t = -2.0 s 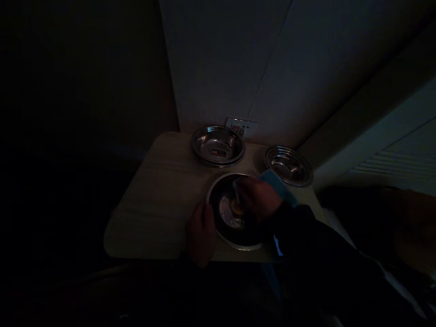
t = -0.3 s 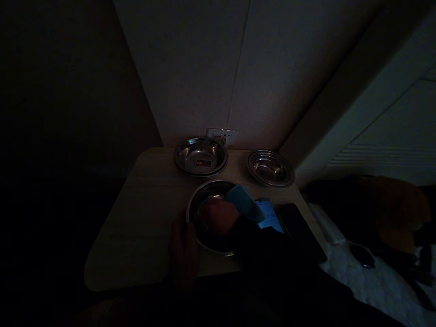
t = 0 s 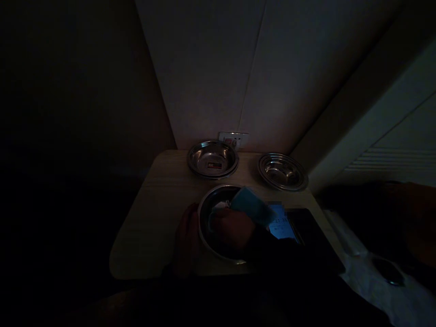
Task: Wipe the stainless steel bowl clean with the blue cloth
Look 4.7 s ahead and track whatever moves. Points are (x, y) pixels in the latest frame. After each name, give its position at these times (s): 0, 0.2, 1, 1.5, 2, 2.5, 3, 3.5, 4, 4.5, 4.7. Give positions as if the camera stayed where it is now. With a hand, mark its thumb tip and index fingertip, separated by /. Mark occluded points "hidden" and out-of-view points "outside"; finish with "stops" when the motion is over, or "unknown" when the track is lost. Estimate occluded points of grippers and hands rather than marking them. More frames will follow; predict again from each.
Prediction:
blue cloth: (249, 204) (249, 211) (253, 216) (244, 218) (244, 214) (239, 244) (249, 225) (230, 228) (258, 213) (258, 210) (257, 218)
stainless steel bowl with round sticker: (230, 223) (232, 232) (231, 233) (225, 225) (222, 226) (222, 226) (225, 227) (228, 225) stops
left hand: (195, 212)/(198, 205) (199, 217)/(201, 206) (197, 221)/(200, 210) (193, 229)/(190, 218) (236, 255)/(218, 220) (232, 248)/(234, 237) (193, 216)/(195, 209) (197, 208)/(201, 202) (197, 215)/(203, 211) stops
right hand: (216, 227)/(215, 231) (219, 242)/(220, 246) (217, 237)/(219, 237) (228, 194)/(225, 197) (247, 205)/(237, 197) (250, 254)/(236, 229) (260, 224)/(249, 211) (230, 218)/(224, 215) (219, 219)/(216, 219) (220, 212)/(219, 214) (218, 224)/(217, 227)

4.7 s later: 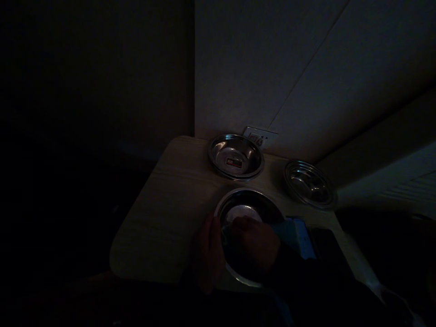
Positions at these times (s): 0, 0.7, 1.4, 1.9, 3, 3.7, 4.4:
blue cloth: (282, 233) (280, 232) (280, 220) (281, 226) hidden (279, 232) (282, 218)
right hand: (234, 230)/(231, 232) (233, 224)/(230, 226) (234, 217)/(231, 218) (233, 225)/(230, 226) unknown

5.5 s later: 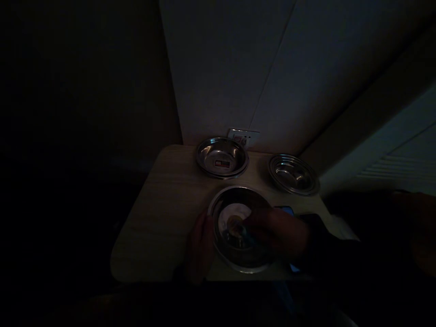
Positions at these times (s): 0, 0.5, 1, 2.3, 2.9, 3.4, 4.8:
blue cloth: (251, 238) (264, 234) (249, 251) (219, 249) (220, 227) (224, 241) (226, 244)
left hand: (209, 216)/(213, 209) (210, 229)/(208, 222) (226, 228)/(224, 224) (200, 227)/(201, 220) (210, 226)/(211, 217) (208, 222)/(211, 217) (209, 230)/(206, 221)
right hand: (250, 233)/(242, 236) (258, 203)/(252, 202) (267, 237)/(262, 211) (214, 221)/(205, 212) (224, 208)/(214, 196) (225, 222)/(217, 221) (224, 232)/(219, 227)

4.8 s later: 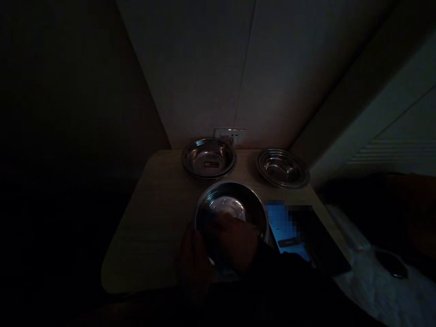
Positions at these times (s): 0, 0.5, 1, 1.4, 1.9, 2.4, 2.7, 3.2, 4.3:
blue cloth: (217, 245) (239, 243) (226, 241) (223, 247) (223, 254) (223, 251) (226, 257) (226, 246) (231, 254)
left hand: (196, 233)/(195, 224) (196, 233)/(195, 223) (197, 231)/(196, 226) (198, 221)/(205, 220) (198, 223)/(207, 228) stops
right hand: (214, 233)/(209, 229) (236, 227)/(227, 215) (223, 220)/(217, 216) (221, 226)/(216, 225) (221, 233)/(217, 234) (221, 232)/(216, 232) (220, 234)/(217, 235) (221, 229)/(218, 230) (225, 234)/(223, 236)

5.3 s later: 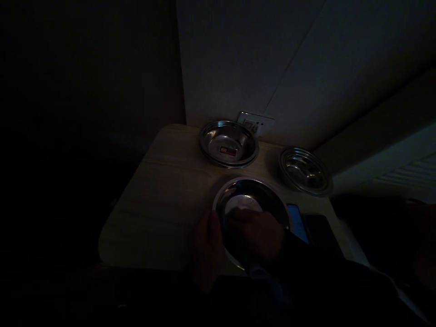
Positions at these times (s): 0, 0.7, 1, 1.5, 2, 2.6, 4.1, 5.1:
blue cloth: (243, 250) (238, 240) (245, 257) (240, 256) (238, 254) (234, 240) (229, 252) (246, 257)
stainless steel bowl with round sticker: (251, 224) (250, 222) (251, 234) (252, 240) (250, 236) (248, 230) stops
left hand: (215, 211)/(222, 221) (215, 215)/(223, 220) (209, 222)/(206, 210) (215, 203)/(219, 198) (214, 200)/(221, 205) (212, 206)/(218, 219) (208, 211)/(215, 222) (212, 204)/(215, 195)
right hand: (236, 228)/(230, 227) (234, 220)/(230, 222) (240, 236)/(233, 237) (240, 242)/(233, 239) (233, 238)/(230, 238) (229, 221)/(226, 223) (227, 232)/(225, 233) (242, 237)/(235, 238)

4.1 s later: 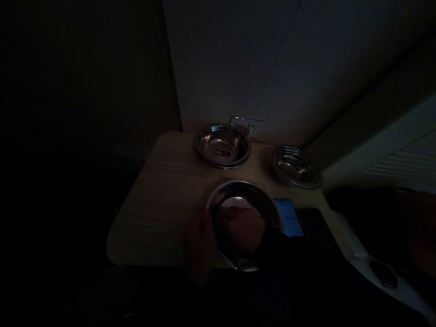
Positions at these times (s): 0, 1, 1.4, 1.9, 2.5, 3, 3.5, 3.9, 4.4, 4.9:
blue cloth: (228, 247) (245, 251) (234, 238) (238, 249) (238, 238) (245, 253) (244, 250) (242, 243) (238, 248) (241, 252)
left hand: (207, 210)/(214, 220) (210, 203)/(213, 195) (208, 206)/(214, 203) (208, 208)/(216, 208) (206, 212)/(211, 209) (211, 203)/(217, 200) (210, 208)/(216, 206) stops
right hand: (225, 229)/(224, 231) (240, 233)/(234, 234) (230, 218)/(228, 218) (231, 228)/(229, 230) (231, 215)/(228, 217) (234, 236)/(236, 240) (234, 227)/(231, 229) (232, 226)/(230, 227) (230, 228)/(229, 229) (231, 231)/(231, 233)

